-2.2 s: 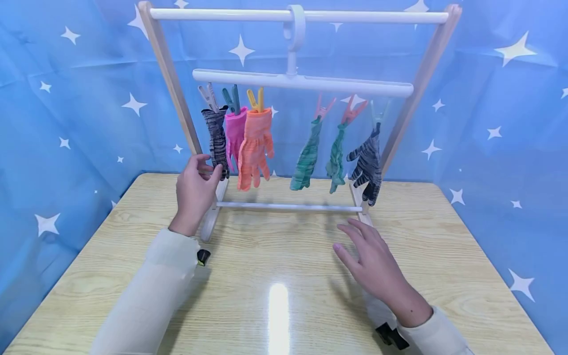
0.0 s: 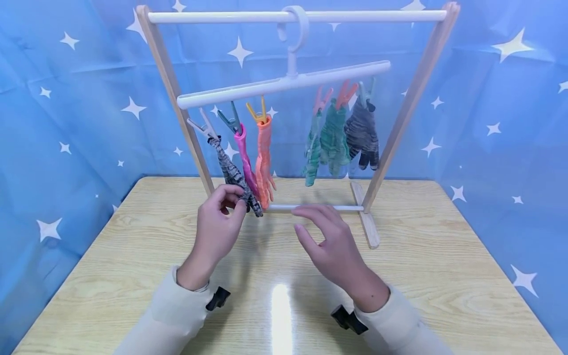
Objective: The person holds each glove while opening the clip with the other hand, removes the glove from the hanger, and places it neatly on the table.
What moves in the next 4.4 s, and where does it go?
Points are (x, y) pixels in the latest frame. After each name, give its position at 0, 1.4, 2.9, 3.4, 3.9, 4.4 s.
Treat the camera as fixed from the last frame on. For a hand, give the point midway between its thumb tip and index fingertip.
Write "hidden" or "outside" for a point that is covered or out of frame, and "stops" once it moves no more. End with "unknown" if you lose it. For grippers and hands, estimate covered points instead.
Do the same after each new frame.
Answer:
gray striped glove: (233, 176) (256, 193) (261, 208) (257, 208) (254, 211) (251, 215)
gray clothespin: (205, 126) (205, 126) (232, 159) (236, 163) (238, 164) (241, 167)
left hand: (250, 197) (281, 225) (228, 164) (228, 149) (233, 144) (241, 151)
right hand: (301, 220) (282, 206) (284, 210) (279, 212) (275, 214) (273, 216)

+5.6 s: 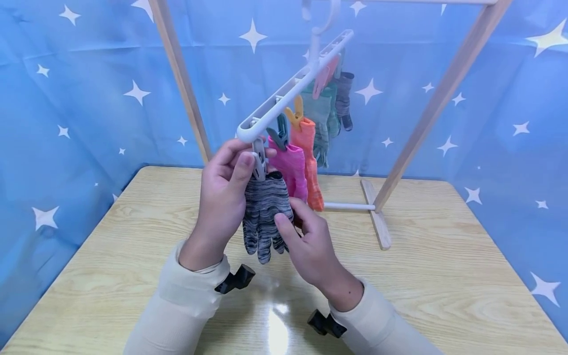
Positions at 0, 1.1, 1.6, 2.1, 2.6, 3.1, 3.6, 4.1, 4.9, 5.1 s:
gray striped glove: (265, 213) (268, 219) (268, 224) (268, 225) stops

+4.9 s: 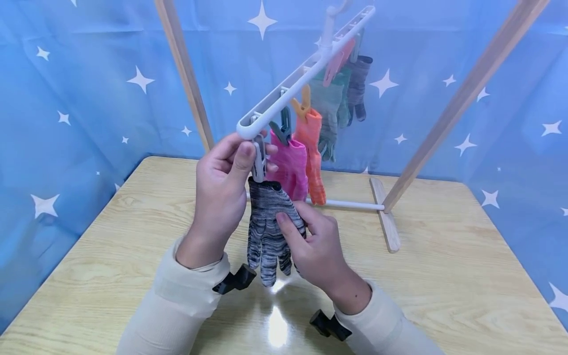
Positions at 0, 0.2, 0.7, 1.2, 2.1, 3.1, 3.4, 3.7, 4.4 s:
gray striped glove: (271, 228) (270, 229) (273, 231) (274, 235) (279, 239) stops
gray clothespin: (259, 161) (259, 160) (267, 162) (264, 161) (261, 159) (247, 140) (245, 134) stops
left hand: (266, 138) (267, 139) (268, 142) (266, 141) (263, 138) (235, 140) (223, 134) (209, 130) (226, 155)
right hand: (283, 215) (283, 217) (287, 218) (287, 221) (294, 225) (296, 227) (295, 226) (297, 226) (300, 227)

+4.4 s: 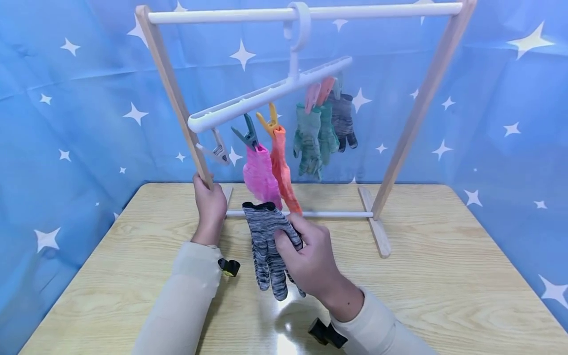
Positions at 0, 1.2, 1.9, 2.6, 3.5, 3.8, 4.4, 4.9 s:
gray striped glove: (269, 246) (305, 240) (363, 223) (415, 225) (412, 210) (412, 211) (404, 209) (397, 210)
left hand: (217, 175) (224, 190) stops
right hand: (285, 235) (317, 225) (378, 204) (429, 205) (424, 193) (427, 191) (418, 197) (414, 199)

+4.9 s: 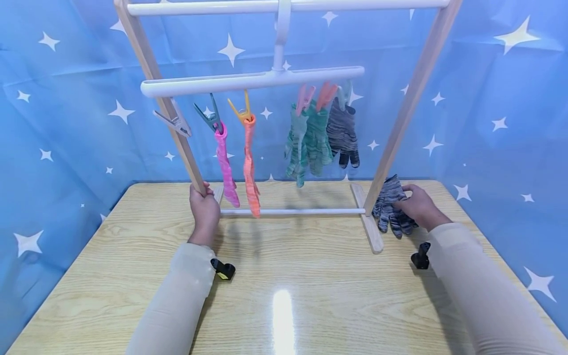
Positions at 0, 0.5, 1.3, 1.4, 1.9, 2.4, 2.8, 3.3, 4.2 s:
gray striped glove: (390, 206) (387, 207) (385, 208) (384, 208) (388, 206) (389, 206) (389, 204) (390, 205) (390, 187)
left hand: (215, 191) (215, 190) (216, 189) (215, 190) (216, 188) (200, 172) (207, 165) (228, 157) (233, 164)
right hand: (406, 195) (399, 199) (399, 203) (398, 202) (400, 199) (401, 199) (400, 198) (400, 197) (406, 173)

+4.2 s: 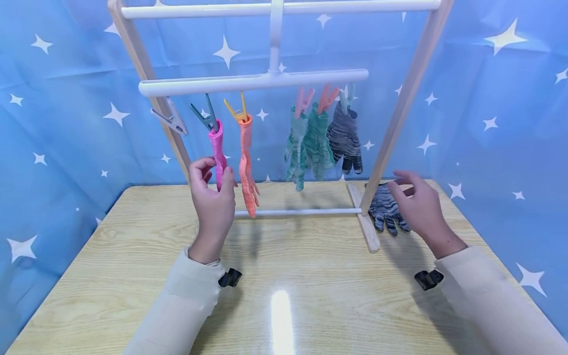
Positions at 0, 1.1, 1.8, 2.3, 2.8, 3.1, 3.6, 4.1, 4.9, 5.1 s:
pink glove: (219, 160) (222, 160) (228, 166) (234, 171) (236, 178) (237, 181) (245, 187) stops
dark teal clothespin: (209, 116) (209, 116) (209, 116) (209, 116) (209, 116) (209, 116) (232, 133) stops
left hand: (229, 165) (232, 166) (238, 174) (245, 179) (247, 176) (250, 174) (256, 179) stops
right hand: (400, 175) (381, 177) (371, 166) (312, 153) (261, 145) (247, 135) (238, 138) (242, 139) stops

